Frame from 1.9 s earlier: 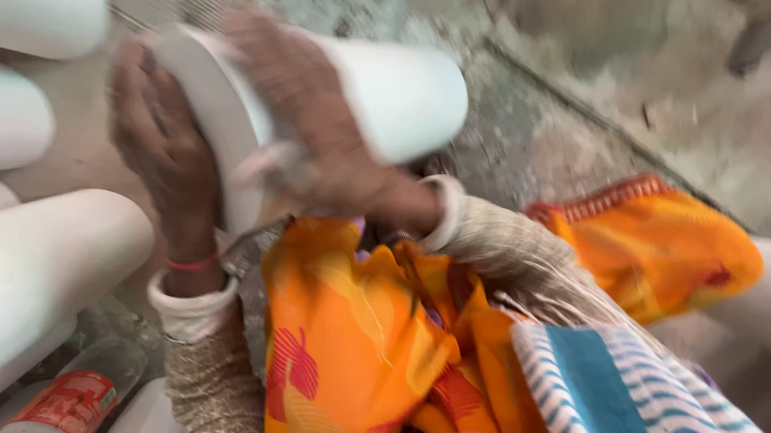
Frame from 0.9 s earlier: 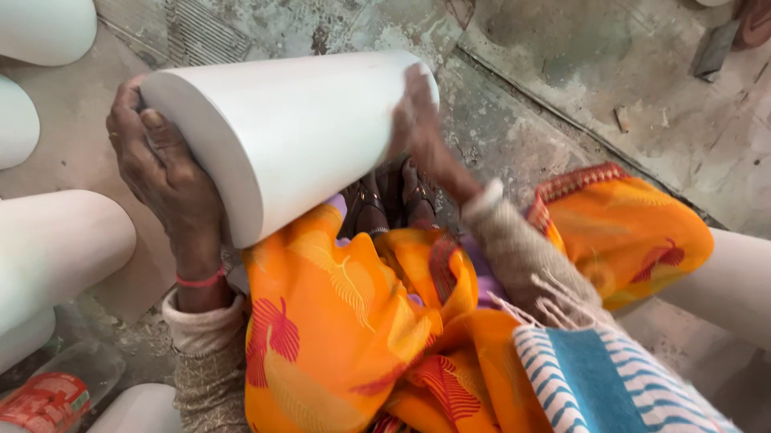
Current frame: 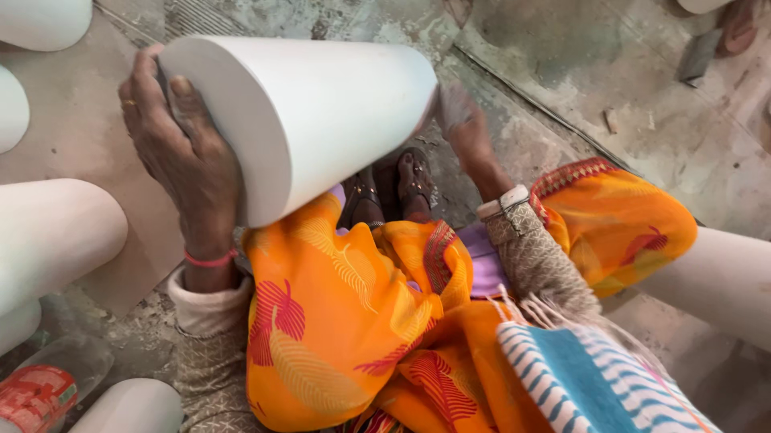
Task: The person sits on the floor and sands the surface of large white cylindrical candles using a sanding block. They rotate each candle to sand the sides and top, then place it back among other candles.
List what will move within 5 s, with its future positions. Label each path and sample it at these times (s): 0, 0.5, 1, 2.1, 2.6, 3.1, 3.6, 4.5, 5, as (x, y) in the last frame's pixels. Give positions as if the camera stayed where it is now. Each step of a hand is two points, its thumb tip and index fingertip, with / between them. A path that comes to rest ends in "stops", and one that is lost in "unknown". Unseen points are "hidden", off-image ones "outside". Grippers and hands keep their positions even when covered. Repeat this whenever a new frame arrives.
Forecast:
large white cylindrical candle: (301, 118) (370, 72) (363, 45) stops
folded grey sandpaper: (443, 108) (480, 87) (484, 118) (472, 144) (447, 128) (482, 109) (467, 142) (452, 130) (458, 106)
left hand: (175, 83)/(159, 52) outside (472, 152)/(543, 4) (475, 157)/(459, 81) (431, 81)/(389, 122) (488, 197)/(511, 39) (434, 107)/(461, 52) (401, 54)/(417, 23) (456, 108)/(414, 16)
right hand: (457, 105)/(443, 76) (516, 94)/(503, 52) (569, 90)/(502, 56) (532, 144)/(506, 47) (473, 134)/(480, 76) (493, 132)/(502, 85) (506, 134)/(511, 100) (500, 153)/(502, 90) (560, 160)/(504, 117)

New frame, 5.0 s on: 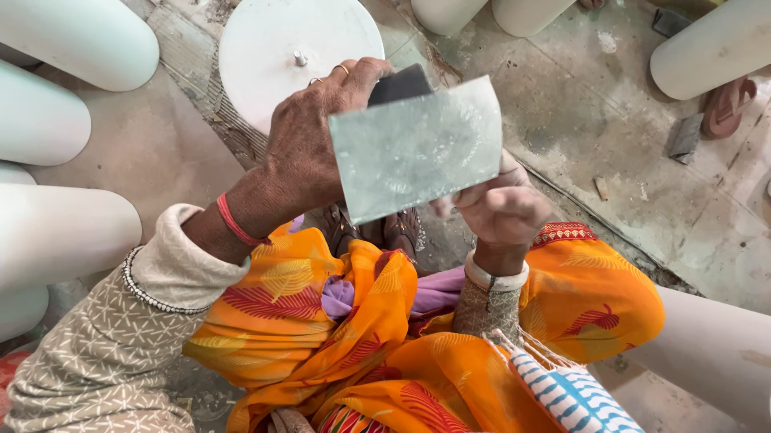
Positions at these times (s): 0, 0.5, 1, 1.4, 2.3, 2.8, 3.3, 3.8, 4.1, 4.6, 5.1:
folded grey sandpaper: (416, 144) (402, 143) (403, 148) (397, 141) (388, 147) (386, 149) (403, 143) (435, 124) (440, 95) (449, 124) (424, 158)
left hand: (412, 145)/(380, 73) (406, 109)/(370, 47) (420, 104)/(385, 76) (407, 84)/(379, 71) (397, 52)/(357, 103) (430, 77)/(379, 114) (438, 72)/(434, 121) (409, 106)/(426, 87) (404, 105)/(421, 87) (408, 116)/(431, 106) (407, 111)/(417, 126)
right hand: (506, 197)/(459, 158) (448, 163)/(437, 158) (439, 158)/(445, 145) (438, 161)/(452, 121) (410, 201)/(399, 174) (409, 185)/(400, 166) (400, 151)/(465, 71) (474, 127)/(479, 108) (464, 132)/(462, 112) (469, 150)/(469, 116) (456, 161)/(451, 153)

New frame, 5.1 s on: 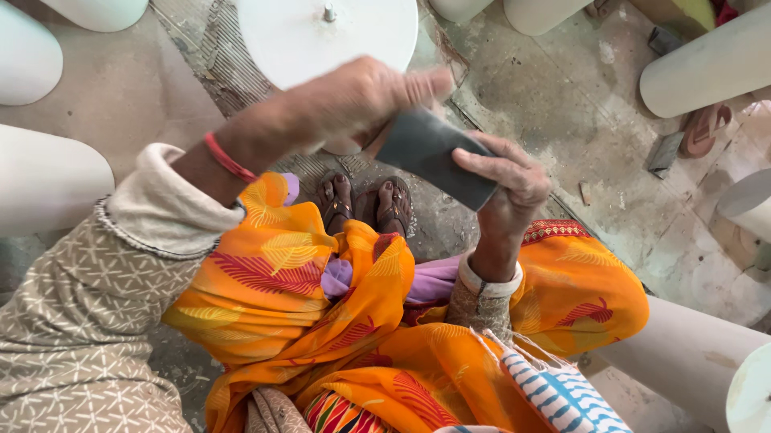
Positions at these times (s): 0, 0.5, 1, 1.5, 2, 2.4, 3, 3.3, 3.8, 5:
large white cylindrical candle: (328, 36) (328, 36) (328, 36) (328, 36) (328, 36) (328, 36) (327, 82) (227, 51) (188, 86) (186, 78)
folded grey sandpaper: (436, 159) (445, 154) (440, 142) (453, 145) (461, 125) (455, 145) (430, 122) (408, 126) (254, 81) (313, 85)
left hand: (428, 111)/(434, 126) (440, 128)/(446, 124) (408, 130)/(420, 120) (413, 150)/(422, 137) (419, 142)/(427, 112) (422, 137)/(425, 113) (295, 5)/outside outside outside/(42, 18) (14, 36)/(19, 21)
right hand: (467, 166)/(465, 157) (487, 155)/(472, 115) (468, 140)/(460, 126) (480, 146)/(482, 122) (491, 147)/(493, 130) (465, 167)/(440, 110) (427, 130)/(443, 99) (399, 127)/(408, 95) (232, 138)/(250, 87) (319, 124)/(310, 71)

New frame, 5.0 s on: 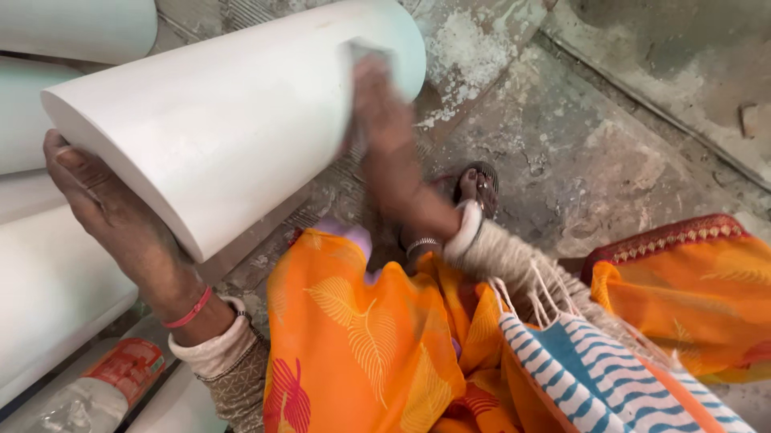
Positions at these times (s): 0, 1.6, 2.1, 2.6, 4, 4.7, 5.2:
large white cylindrical candle: (235, 120) hidden hidden hidden (318, 184) (329, 197) (317, 174)
folded grey sandpaper: (367, 72) (212, 188) (218, 125) (336, 107) (374, 176) (447, 86) (450, 87)
right hand: (382, 113)/(362, 61) (246, 216)/(222, 146) (238, 134)/(213, 99) (336, 138)/(326, 98) (367, 204)/(347, 150) (439, 85)/(432, 56) (440, 95)/(422, 60)

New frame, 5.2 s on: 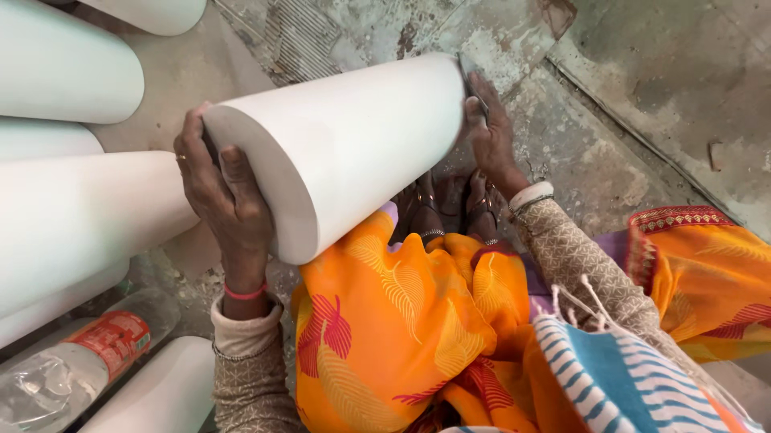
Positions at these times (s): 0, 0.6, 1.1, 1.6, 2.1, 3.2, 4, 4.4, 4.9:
large white cylindrical candle: (337, 147) (333, 156) (325, 134) (348, 137) (364, 138) (341, 117) (388, 93) (368, 135) (396, 147)
folded grey sandpaper: (467, 82) (457, 81) (468, 76) (471, 66) (453, 53) (432, 17) (328, 108) (401, 43) (423, 26)
left hand: (228, 142)/(206, 107) (220, 174)/(197, 125) (193, 151)/(171, 114) (260, 114)/(214, 71) (344, 88)/(263, 2) (330, 90)/outside (327, 151)/(237, 52) (321, 204)/(239, 127) (396, 206)/(367, 130)
right hand: (460, 85)/(443, 57) (447, 91)/(443, 61) (448, 102)/(457, 60) (460, 86)/(465, 46) (446, 34)/(432, 58) (430, 15)/outside (383, 143)/(348, 98) (390, 55)/(361, 50) (421, 18)/(403, 23)

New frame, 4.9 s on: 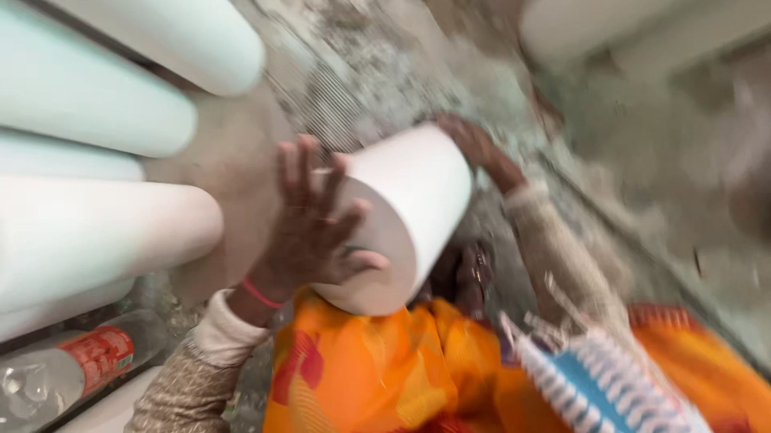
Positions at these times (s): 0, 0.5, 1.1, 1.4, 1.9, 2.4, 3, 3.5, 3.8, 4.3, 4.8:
large white cylindrical candle: (392, 216) (363, 178) (399, 122) (416, 164) (430, 99) (475, 151) (379, 141) (375, 156) (385, 125) (386, 104) (380, 98)
folded grey sandpaper: (436, 120) (450, 120) (410, 146) (432, 138) (468, 125) (441, 121) (409, 117) (371, 104) (427, 151) (414, 159) (412, 134)
left hand: (386, 266)/(367, 200) (330, 144)/(281, 88) (353, 55)/(335, 39) (388, 94)/(373, 58) (416, 14)/outside (543, 95)/(559, 26) (349, 107)/(351, 51) (334, 125)/(321, 67) (336, 83)/(334, 34) (324, 43)/(317, 1) (315, 40)/(313, 4)
right hand: (434, 115)/(420, 115) (454, 113)/(441, 106) (376, 194)/(431, 117) (463, 30)/(414, 41) (435, 166)/(492, 91) (594, 86)/(528, 79) (398, 195)/(422, 124) (394, 142)/(363, 84) (400, 208)/(423, 136) (371, 218)/(404, 154) (377, 195)/(404, 126)

